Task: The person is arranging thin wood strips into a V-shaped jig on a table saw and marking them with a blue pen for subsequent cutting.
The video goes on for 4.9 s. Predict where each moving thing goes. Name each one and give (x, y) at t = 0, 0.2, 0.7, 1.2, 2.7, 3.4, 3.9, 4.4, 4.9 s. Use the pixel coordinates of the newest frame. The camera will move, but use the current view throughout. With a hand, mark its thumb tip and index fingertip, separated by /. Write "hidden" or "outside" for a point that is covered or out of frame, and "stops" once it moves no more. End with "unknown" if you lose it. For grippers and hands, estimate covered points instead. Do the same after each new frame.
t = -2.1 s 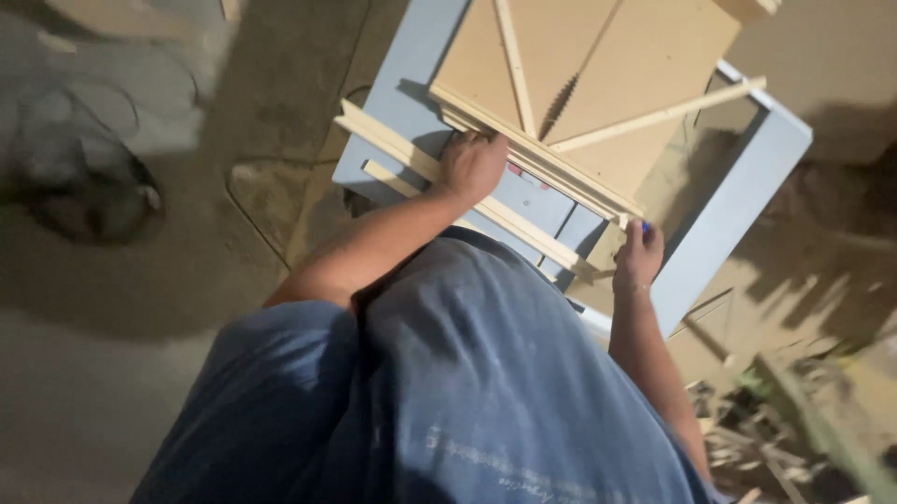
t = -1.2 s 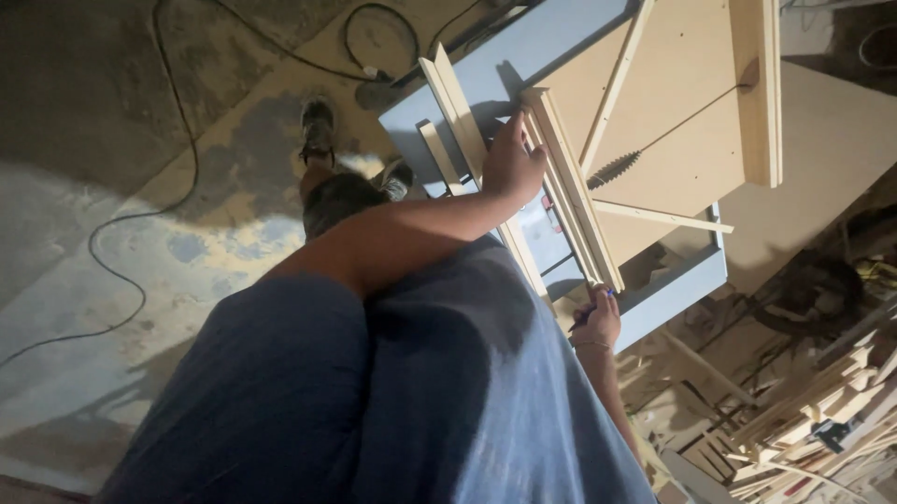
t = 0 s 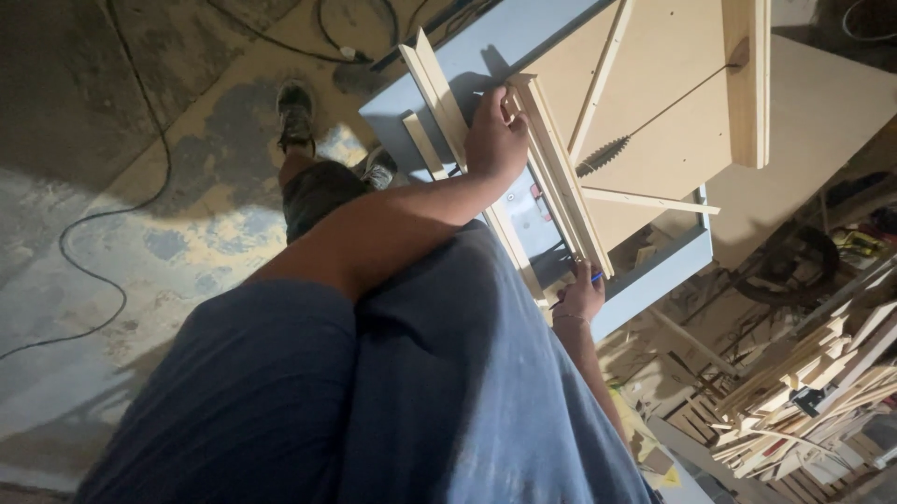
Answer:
blue pen: (596, 277) (596, 276) (593, 280) (595, 277) (593, 279) (547, 226) (546, 218) hidden hidden
left hand: (520, 114)/(507, 90) (516, 113)/(509, 102) (513, 110)/(508, 101) (515, 110)/(507, 99) (518, 108)/(506, 94) (522, 110)/(507, 100) (524, 108)/(510, 99) (522, 111)/(507, 93) (537, 169)/(536, 157)
right hand: (584, 262)/(582, 262) (585, 259)/(580, 264) (583, 261)/(576, 265) (583, 259)/(583, 267) (585, 258)/(585, 265) (546, 235)/(555, 213) (543, 230)/(555, 201) (549, 220)/(558, 195) (547, 218)/(555, 192)

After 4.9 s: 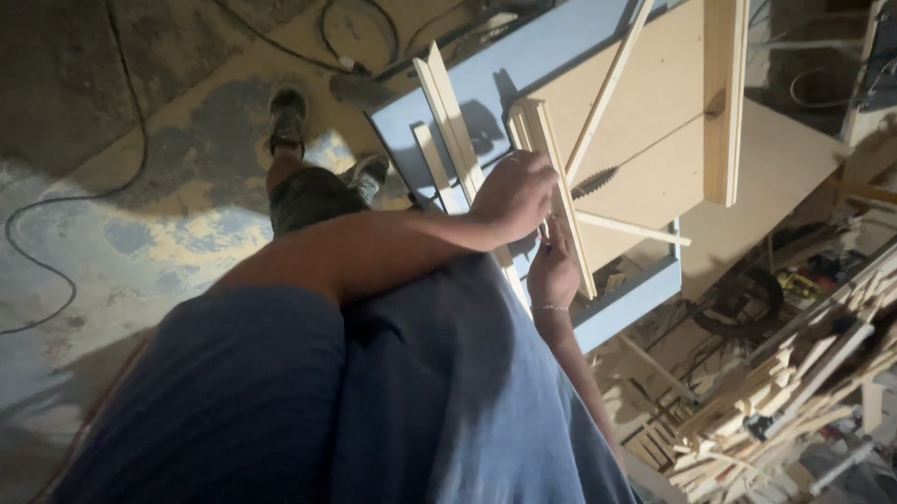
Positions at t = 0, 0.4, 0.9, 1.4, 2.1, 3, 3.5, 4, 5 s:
blue pen: hidden hidden (581, 297) (586, 300) (574, 295) (572, 292) hidden hidden (529, 101)
mitered wood strip: (542, 210) (545, 205) (543, 213) (556, 219) (546, 196) (546, 196) (532, 194) stops
left hand: (542, 190)/(542, 179) (543, 197)/(543, 189) (552, 206)/(545, 195) (552, 190)/(544, 185) (543, 179)/(538, 176) (544, 181)/(534, 177) (517, 186)/(543, 175) (529, 189)/(530, 182) (515, 189)/(521, 174)
right hand: (543, 238)/(552, 214) (536, 251)/(547, 226) (568, 287)/(566, 287) (581, 281)/(583, 286) (567, 278)/(567, 281) (564, 276)/(557, 280) (560, 233)/(567, 238) (506, 107)/(503, 88) (508, 109)/(507, 90)

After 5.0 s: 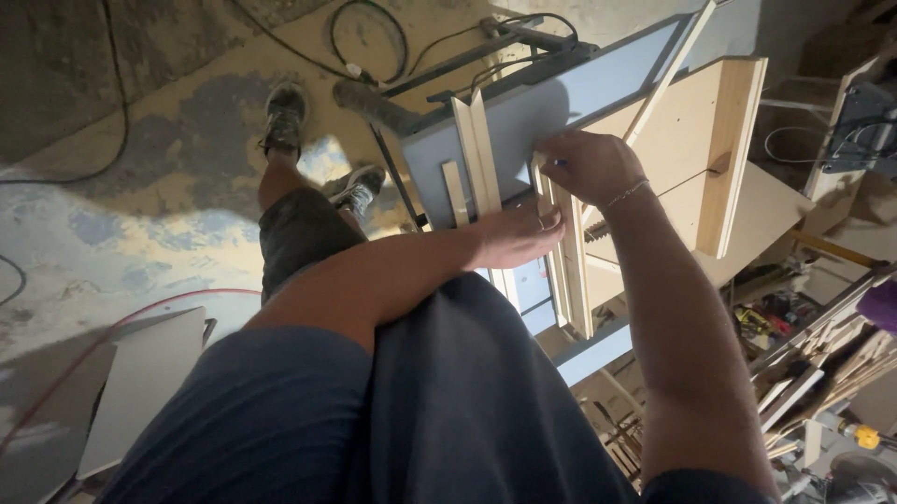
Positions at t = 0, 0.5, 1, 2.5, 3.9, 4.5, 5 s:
blue pen: (559, 162) (559, 162) (557, 158) (560, 353) (557, 363) (552, 336) (521, 292)
mitered wood strip: (552, 246) (551, 247) (550, 246) (563, 269) (553, 261) (549, 189) outside
left hand: (532, 241)/(540, 227) (530, 242)/(543, 227) (539, 244)/(548, 232) (519, 273)/(558, 246) (540, 245)/(554, 239) (513, 178)/(511, 158) outside
right hand: (539, 167)/(538, 148) (540, 164)/(537, 146) (544, 166)/(537, 144) (555, 349)/(569, 346) (564, 357)/(565, 348) (545, 341)/(550, 335) (516, 293)/(519, 282)

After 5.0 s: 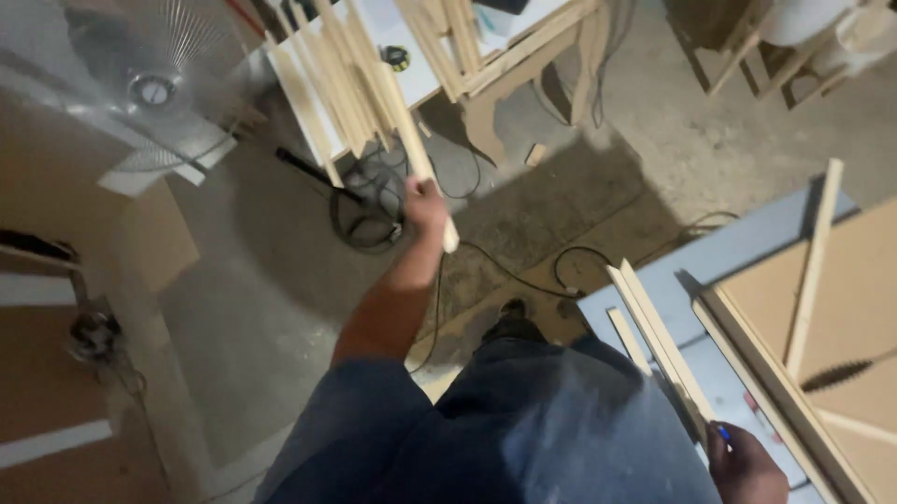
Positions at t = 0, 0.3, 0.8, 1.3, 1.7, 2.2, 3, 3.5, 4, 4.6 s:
blue pen: (723, 435) (663, 367) (655, 376) (616, 398) (771, 474) outside outside outside outside outside
mitered wood strip: (415, 151) (326, 136) (318, 126) hidden hidden hidden hidden hidden hidden hidden
thin wood strip with one mitered end: (638, 357) (638, 357) (638, 357) (638, 357) (638, 357) (638, 357) (638, 357) (664, 403) (673, 414) (674, 412)
left hand: (425, 181)/(426, 183) (329, 150)/(332, 162) (328, 137)/(316, 133) (389, 157)/(389, 155) (624, 325)/(629, 318) (590, 265)/(588, 256) (629, 325)/(645, 309) (620, 330)/(644, 317) (619, 331)/(645, 316) (622, 333)/(636, 325)
right hand: (713, 432)/(721, 426) (640, 355)/(649, 359) (629, 360)/(638, 366) (628, 403)/(631, 398) (775, 489)/(779, 479) outside outside outside outside outside

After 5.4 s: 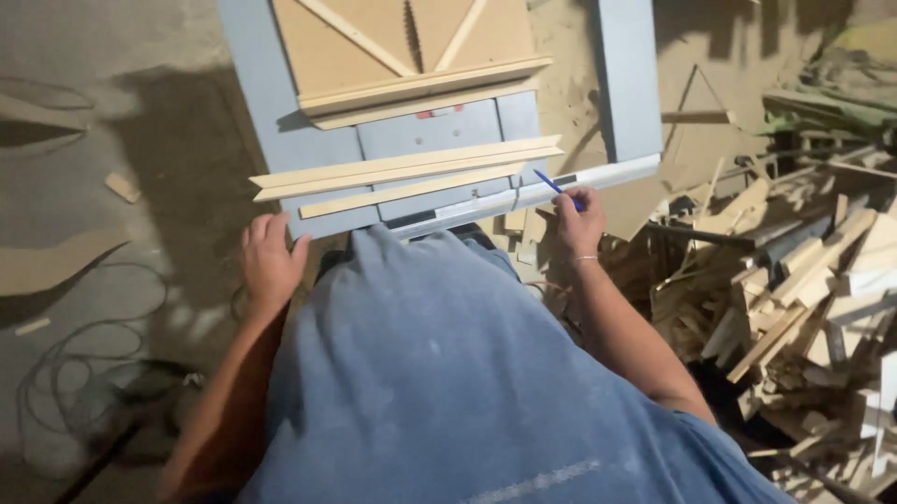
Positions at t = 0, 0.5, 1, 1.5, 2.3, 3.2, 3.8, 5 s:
blue pen: (555, 188) (512, 191) (509, 182) stops
thin wood strip with one mitered end: (412, 189) (417, 187) (410, 190) (422, 180) (557, 94) (538, 130) (560, 126) outside
thin wood strip with one mitered end: (423, 105) (423, 105) (423, 105) (423, 105) (423, 105) (423, 105) (440, 135) outside
wooden miter sled with V-shaped guides: (409, 11) (409, 11) (409, 11) (409, 11) outside outside stops
left hand: (307, 241)/(286, 217) (334, 221)/(327, 198) (322, 222)/(314, 210) (333, 204)/(329, 189) (377, 122)/(362, 71) (376, 143)/(367, 114) (422, 154)/(410, 125) (446, 70)/(449, 67)
right hand: (556, 199)/(562, 198) (508, 202)/(515, 203) (506, 202)/(513, 188) (529, 167)/(548, 148) (563, 92)/(571, 95) (551, 125)/(553, 118) (572, 115)/(570, 103) outside

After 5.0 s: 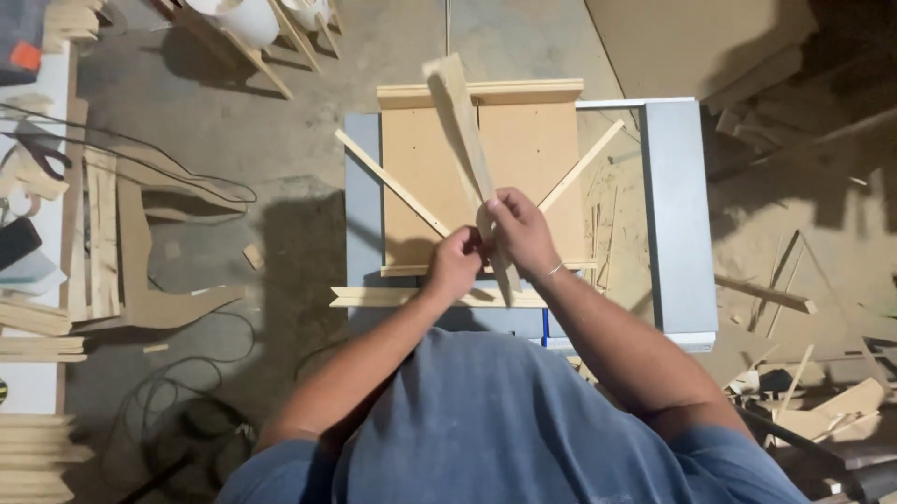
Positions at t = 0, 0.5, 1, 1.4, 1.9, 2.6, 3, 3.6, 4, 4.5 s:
thin wood strip with one mitered end: (479, 175) (446, 263) (436, 281) (440, 285) (460, 287) (541, 245) (536, 249) (528, 242) (535, 248) (533, 248)
thin wood strip with one mitered end: (462, 182) (452, 252) (443, 270) (447, 274) (464, 275) (530, 250) stops
left hand: (488, 246)/(491, 245) (453, 251)/(449, 270) (438, 266)/(438, 279) (446, 268)/(445, 282) (440, 258)/(440, 271) (452, 234)/(446, 222) (467, 250)/(464, 248) (469, 255)/(463, 245) (473, 253)/(474, 246) (477, 254)/(481, 247)
right hand: (493, 202)/(487, 206) (477, 279)/(469, 274) (472, 284)/(463, 273) (472, 290)/(466, 278) (514, 311)/(519, 314) (606, 248)/(612, 243) (612, 247)/(626, 255) (588, 240)/(587, 244) (599, 239)/(595, 242) (588, 239)/(586, 237)

